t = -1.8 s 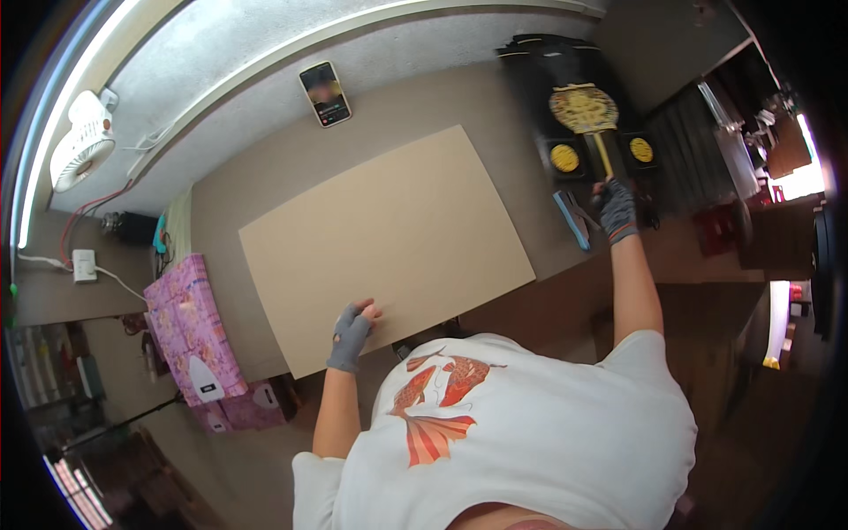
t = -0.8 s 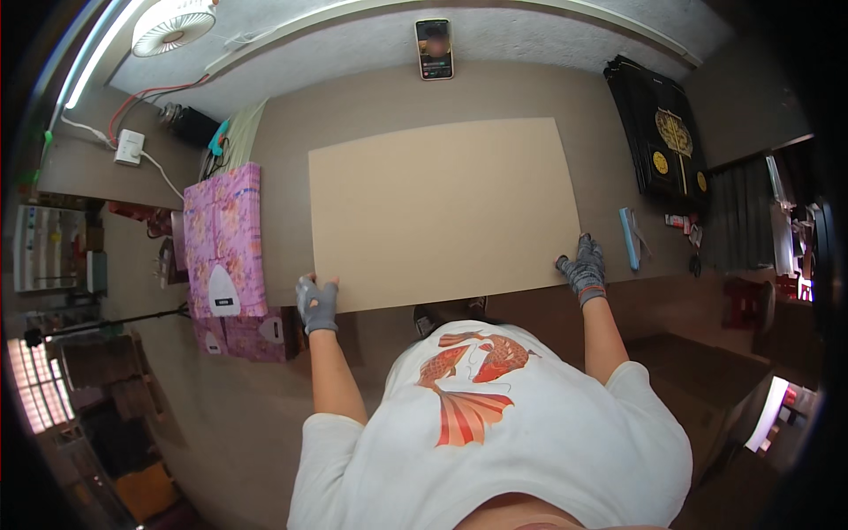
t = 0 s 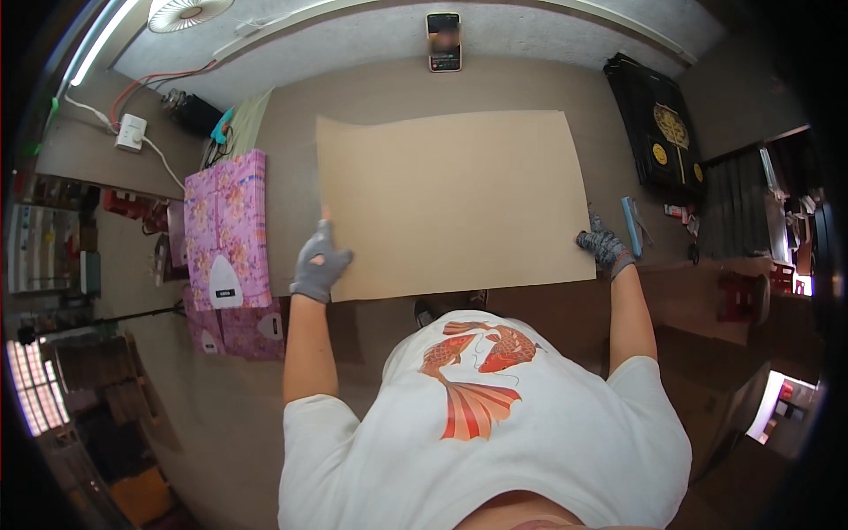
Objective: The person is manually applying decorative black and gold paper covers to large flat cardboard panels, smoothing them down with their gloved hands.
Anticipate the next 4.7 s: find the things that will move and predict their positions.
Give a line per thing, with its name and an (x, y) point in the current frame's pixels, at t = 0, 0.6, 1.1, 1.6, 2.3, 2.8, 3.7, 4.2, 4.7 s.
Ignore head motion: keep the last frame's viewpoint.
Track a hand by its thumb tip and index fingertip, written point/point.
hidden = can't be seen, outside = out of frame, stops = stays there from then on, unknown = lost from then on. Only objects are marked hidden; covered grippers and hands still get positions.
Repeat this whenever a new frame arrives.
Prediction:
black and gold printed paper sheet: (450, 200) (471, 199) (470, 198) (470, 201) (445, 202) (444, 199) (445, 198) (442, 194) (443, 205)
left hand: (345, 244)/(331, 213) (438, 259)/(435, 207) unknown
right hand: (576, 239)/(581, 213) (576, 230)/(582, 207) (576, 223)/(584, 200) (575, 226)/(585, 203) (463, 231)/(468, 194) (456, 233)/(459, 200) (454, 236)/(457, 201) (456, 237)/(456, 201) (471, 105)/(479, 80)

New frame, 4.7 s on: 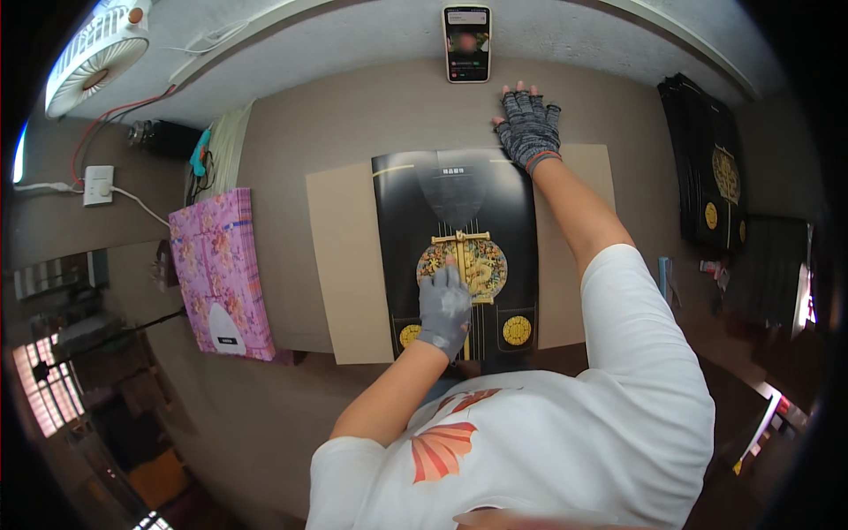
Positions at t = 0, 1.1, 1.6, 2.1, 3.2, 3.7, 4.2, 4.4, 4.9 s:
black and gold printed paper sheet: (458, 252) (452, 258) (453, 243) (455, 258) (466, 260) (468, 280) (591, 274) (702, 225) (716, 161)
left hand: (456, 312)/(455, 285) (443, 316)/(450, 261) (421, 153)/(413, 108) (437, 372)/(445, 331) (479, 347)/(451, 284) (410, 325)/(403, 324) (500, 328)/(500, 327) (453, 303)/(452, 292) (357, 316)/(316, 307)
right hand: (497, 120)/(508, 87) (458, 288)/(463, 251) (456, 300)/(460, 261) (460, 287)/(465, 249) (503, 313)/(494, 281) (524, 337)/(545, 305) (601, 310)/(603, 311) (683, 279)/(682, 280) (707, 210)/(702, 208)

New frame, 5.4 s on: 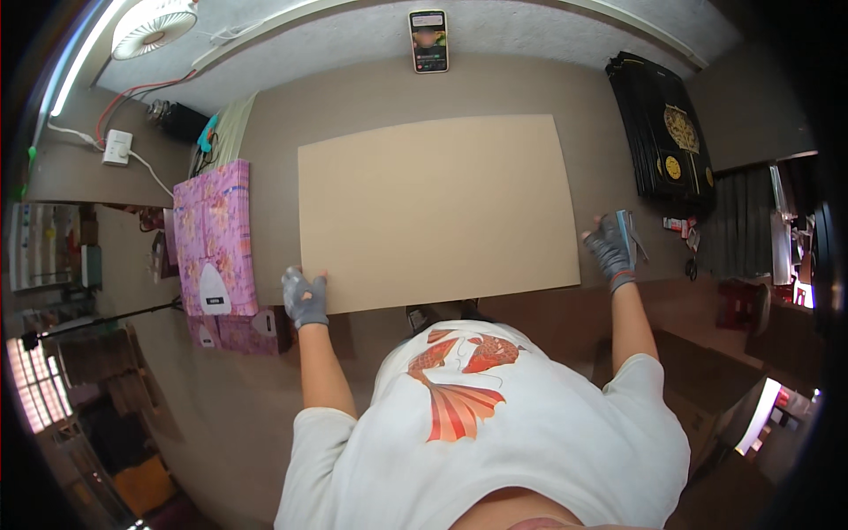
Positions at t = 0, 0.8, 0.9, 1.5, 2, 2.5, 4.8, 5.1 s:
black and gold printed paper sheet: (440, 209) (455, 201) (466, 201) (467, 194) (468, 198) (444, 196) (430, 211) (439, 206)
left hand: (322, 271)/(298, 267) (356, 261)/(333, 211) (401, 267)/(376, 204) (424, 271)/(424, 206) (422, 278)/(423, 208) unknown
right hand: (599, 233)/(605, 220) (573, 234)/(579, 206) (574, 229)/(580, 199) (572, 223)/(579, 198) (558, 208)/(554, 185) (438, 238)/(436, 205) (467, 274)/(463, 235) (444, 251)/(444, 227)

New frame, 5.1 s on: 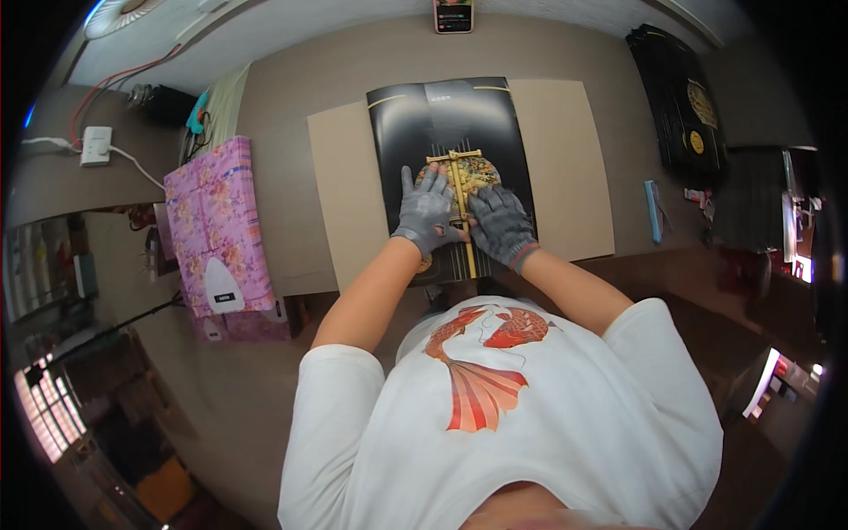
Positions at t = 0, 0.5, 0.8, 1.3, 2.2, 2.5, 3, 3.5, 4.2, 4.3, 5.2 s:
black and gold printed paper sheet: (453, 175) (450, 170) (446, 174) (455, 179) (454, 176) (458, 178) (457, 184) (537, 185) (682, 103) (690, 103) (689, 106)
black and gold printed paper sheet: (563, 166) (563, 166) (563, 166) (563, 166) (563, 166) (563, 166) (563, 166) (563, 166) (563, 166) (563, 166) (468, 184)
left hand: (467, 240)/(447, 180) (424, 152)/(404, 106) (396, 86)/(372, 50) (442, 305)/(433, 260) (474, 276)/(456, 224) (474, 269)/(456, 219) (403, 257)/(373, 238) (487, 255)/(482, 263) (360, 267)/(321, 256) (356, 267)/(312, 259) (332, 256)/(329, 249)
right hand: (474, 224)/(472, 198) (462, 225)/(459, 191) (460, 222)/(454, 189) (459, 212)/(457, 182) (475, 54)/(483, 34) (488, 195)/(477, 168) (529, 268)/(536, 244) (542, 259)/(540, 263) (689, 154)/(685, 152) (699, 163)/(697, 162) (606, 194)/(601, 179)

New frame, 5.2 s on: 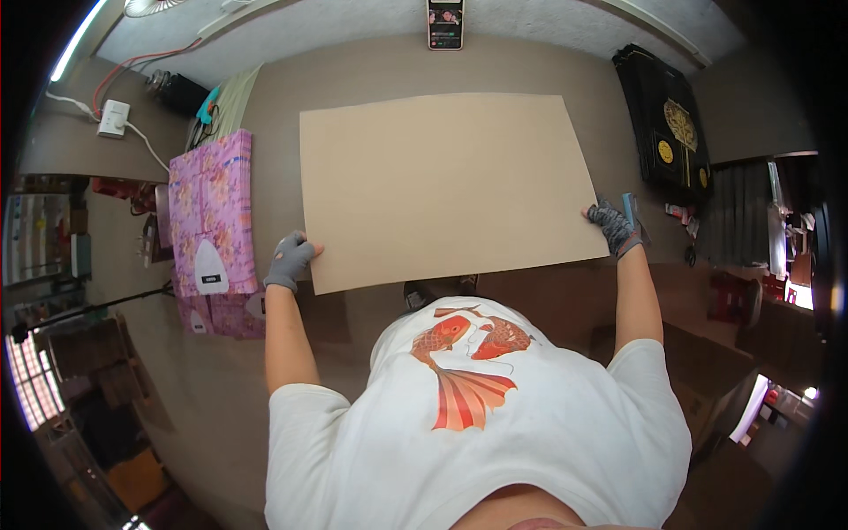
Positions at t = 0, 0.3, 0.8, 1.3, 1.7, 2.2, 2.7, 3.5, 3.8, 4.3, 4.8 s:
black and gold printed paper sheet: (448, 185) (462, 184) (465, 182) (463, 185) (443, 180) (442, 184) (442, 180) (439, 189) (440, 180) (441, 181) (440, 190)
left hand: (316, 245)/(315, 239) (410, 242)/(386, 180) (426, 252)/(431, 187) (426, 254)/(431, 189) (427, 255)/(418, 176) unknown
right hand: (585, 207)/(583, 194) (581, 221)/(590, 194) (583, 213)/(592, 185) (571, 205)/(576, 172) (449, 218)/(454, 184) (449, 221)/(451, 184) (450, 220)/(453, 183) (470, 88)/(485, 63) (484, 258)/(482, 217) (444, 215)/(449, 183) (444, 224)/(447, 192)

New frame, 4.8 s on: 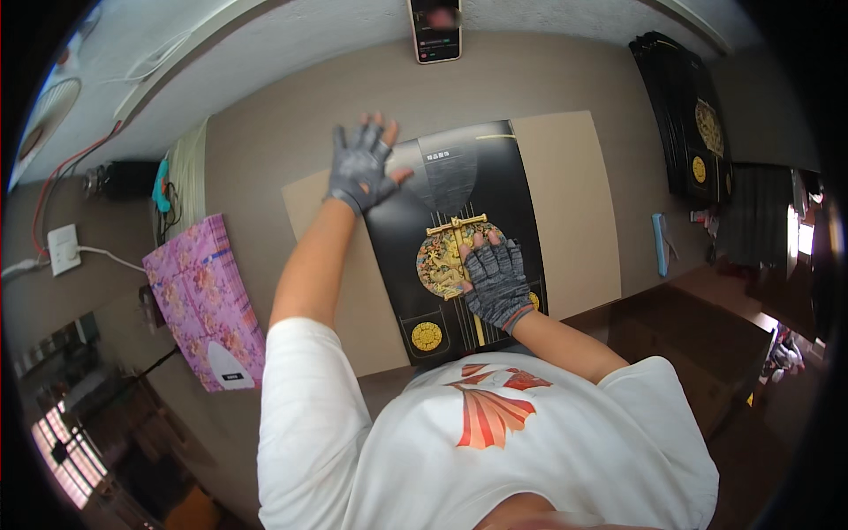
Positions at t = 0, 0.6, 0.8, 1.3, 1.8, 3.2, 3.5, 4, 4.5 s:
black and gold printed paper sheet: (456, 240) (456, 238) (452, 237) (453, 248) (440, 234) (471, 244) (521, 229) (705, 133) (698, 117)
left hand: (408, 171)/(394, 120) (456, 343)/(445, 294) (464, 362)/(451, 320) (407, 327)/(399, 314) (460, 323)/(430, 270) (411, 323)/(416, 324) (488, 320)/(487, 324) (455, 308)/(449, 296) (408, 335)/(400, 324)
right hand: (469, 281)/(467, 245) (466, 273)/(467, 237) (465, 264)/(464, 234) (465, 265)/(463, 238) (457, 248)/(468, 203) (557, 304)/(548, 292) (567, 296)/(561, 292) (710, 191)/(704, 189) (679, 153)/(710, 166)

